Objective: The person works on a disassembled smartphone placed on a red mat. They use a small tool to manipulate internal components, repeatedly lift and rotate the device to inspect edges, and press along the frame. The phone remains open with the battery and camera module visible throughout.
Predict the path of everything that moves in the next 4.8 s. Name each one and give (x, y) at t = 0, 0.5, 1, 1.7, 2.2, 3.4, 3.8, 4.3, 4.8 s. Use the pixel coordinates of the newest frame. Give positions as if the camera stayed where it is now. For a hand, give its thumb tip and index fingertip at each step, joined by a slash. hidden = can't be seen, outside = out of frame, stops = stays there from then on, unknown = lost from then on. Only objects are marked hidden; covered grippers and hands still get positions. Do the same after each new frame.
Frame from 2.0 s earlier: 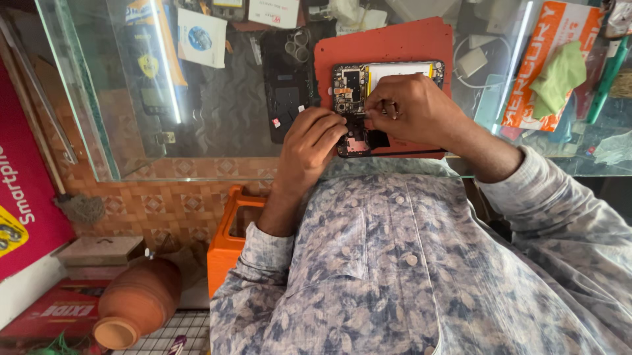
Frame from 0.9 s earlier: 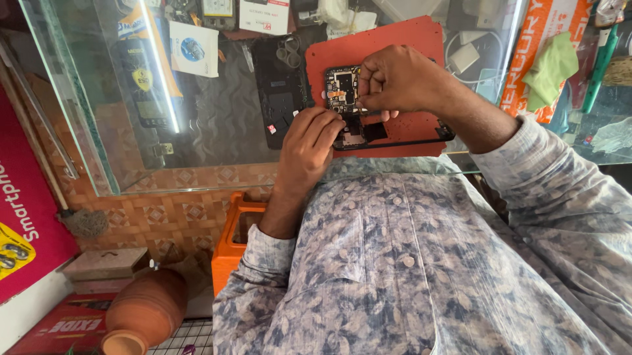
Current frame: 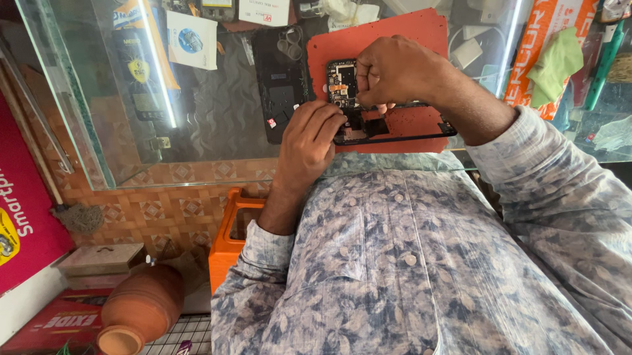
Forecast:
opened smartphone with exposed battery: (381, 82) (387, 84) (391, 88) (388, 85) (387, 81) (397, 76) (394, 79) stops
black phone housing frame: (393, 124) (396, 121) (390, 88) hidden hidden hidden hidden hidden hidden
left hand: (333, 127)/(342, 117) (330, 131)/(343, 115) (346, 114)/(327, 73) (348, 123)/(337, 66) (347, 115)/(340, 62) (362, 110)/(354, 56) (357, 114)/(350, 58) (353, 118)/(351, 56) (350, 111)/(360, 67)
right hand: (364, 99)/(372, 96) (400, 51)/(402, 41) (431, 114)/(454, 44) (422, 119)/(435, 41) (429, 108)/(436, 43) (436, 105)/(442, 46) (431, 106)/(443, 44) (426, 109)/(445, 44) (406, 126)/(406, 82)

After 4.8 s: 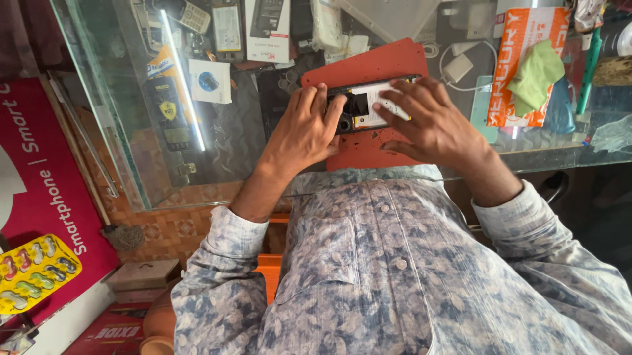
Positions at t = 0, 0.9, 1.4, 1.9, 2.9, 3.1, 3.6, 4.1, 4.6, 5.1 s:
opened smartphone with exposed battery: (368, 105) (362, 98) (378, 92) (397, 87) (383, 109) (381, 107) (374, 102) (373, 105) (366, 105) (359, 107)
left hand: (334, 134)/(336, 94) (339, 107)/(341, 89) (365, 100)/(370, 85) (390, 93)/(395, 75) (384, 117)/(381, 98) (380, 115)/(376, 100) (329, 112)/(331, 80) (359, 109)/(359, 98) (360, 108)/(360, 98) (353, 119)/(351, 90)
right hand: (384, 145)/(377, 105) (391, 97)/(384, 90) (403, 93)/(399, 79) (414, 93)/(415, 65) (404, 110)/(405, 96) (401, 107)/(403, 95) (402, 110)/(404, 96) (398, 111)/(393, 103) (379, 112)/(377, 103) (378, 117)/(376, 102)

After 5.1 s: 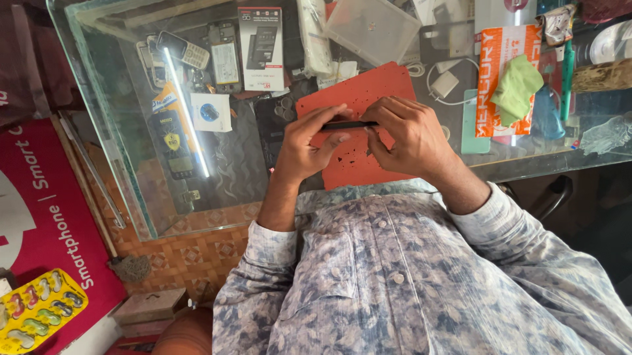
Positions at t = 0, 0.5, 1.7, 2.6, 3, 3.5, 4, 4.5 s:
opened smartphone with exposed battery: (352, 124) (348, 126) (393, 120) (383, 121) (351, 129) (354, 124) (386, 166) (367, 156)
left hand: (347, 136)/(343, 109) (342, 126)/(344, 118) (381, 128)/(384, 117) (352, 139)/(342, 116) (340, 133)/(339, 122) (341, 129)/(339, 116) (367, 194)/(355, 172) (365, 161)/(363, 149)
right hand: (370, 133)/(367, 119) (365, 129)/(359, 127) (416, 131)/(418, 111) (417, 126)/(413, 112) (365, 136)/(355, 124) (374, 141)/(370, 119) (417, 153)/(420, 145) (389, 158)/(381, 142)

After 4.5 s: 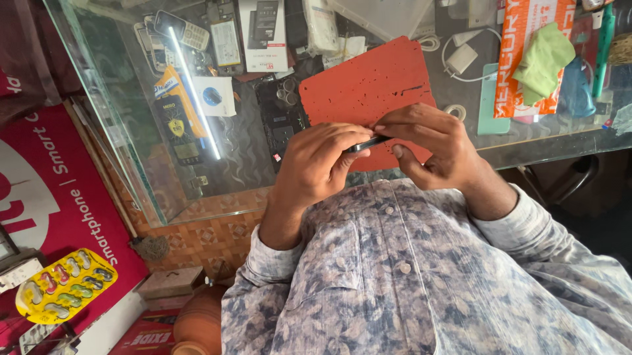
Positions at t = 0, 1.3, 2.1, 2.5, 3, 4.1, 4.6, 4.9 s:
opened smartphone with exposed battery: (370, 143) (382, 136) (370, 131) (362, 129) (359, 135) (342, 120) (359, 127) (370, 130)
left hand: (368, 149)/(364, 136) (362, 146)/(384, 121) (377, 131)/(372, 120) (369, 130)/(364, 120) (367, 129)/(367, 122) (356, 135)/(362, 98) (378, 158)/(383, 128) (385, 162)/(389, 135)
right hand: (394, 145)/(385, 128) (403, 136)/(398, 128) (385, 133)/(391, 123) (379, 132)/(382, 123) (376, 126)/(383, 130) (410, 163)/(399, 155) (410, 160)/(408, 170) (411, 163)/(414, 173)

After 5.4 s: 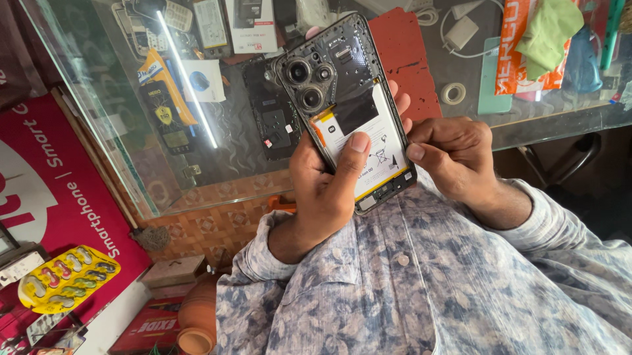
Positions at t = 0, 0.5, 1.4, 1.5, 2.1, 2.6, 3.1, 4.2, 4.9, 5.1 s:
opened smartphone with exposed battery: (348, 113) (346, 112) (336, 107) (326, 110) (366, 125) (350, 86) (348, 95) (369, 120) (325, 116) (323, 123)
left hand: (363, 134)/(372, 98) (357, 128)/(366, 91) (350, 136)/(354, 94) (345, 137)/(346, 91) (330, 138)/(368, 55) (389, 103)/(316, 34) (384, 115)/(329, 62) (395, 136)/(355, 85) (344, 132)/(294, 88) (335, 144)/(291, 97)
right hand: (413, 145)/(415, 158) (416, 146)/(411, 159) (407, 142)/(401, 143) (402, 151)/(397, 133) (411, 93)/(403, 87) (388, 102)/(387, 63) (388, 105)/(381, 78) (396, 140)/(398, 117) (358, 144)/(357, 118) (360, 149)/(360, 124)

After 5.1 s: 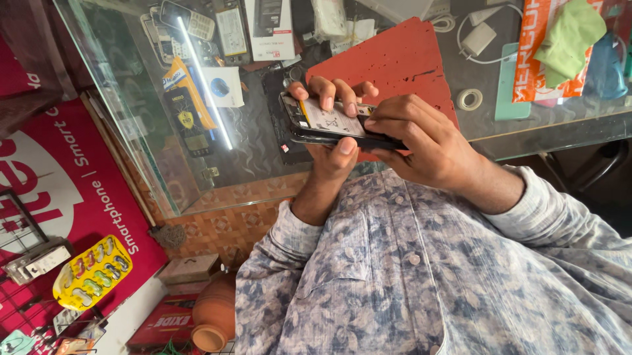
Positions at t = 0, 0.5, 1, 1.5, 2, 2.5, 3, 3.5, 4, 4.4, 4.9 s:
opened smartphone with exposed battery: (341, 123) (365, 100) (370, 97) (379, 93) (370, 99) (411, 111) (398, 91) (357, 91) (359, 89) (362, 87) (356, 90)
left hand: (351, 144)/(310, 98) (342, 131)/(322, 80) (341, 118)/(342, 100) (343, 113)/(343, 100) (364, 130)/(327, 83) (444, 152)/(380, 75) (356, 105)/(376, 80) (377, 100)/(352, 66) (385, 100)/(348, 65) (391, 109)/(351, 61) (380, 114)/(353, 53)
right hand: (375, 150)/(376, 124) (391, 112)/(392, 104) (389, 111)/(397, 111) (396, 105)/(402, 109) (392, 126)/(387, 98) (405, 143)/(412, 95) (423, 117)/(423, 86) (421, 132)/(398, 114) (417, 126)/(408, 111) (415, 131)/(405, 110) (407, 134)/(401, 111)

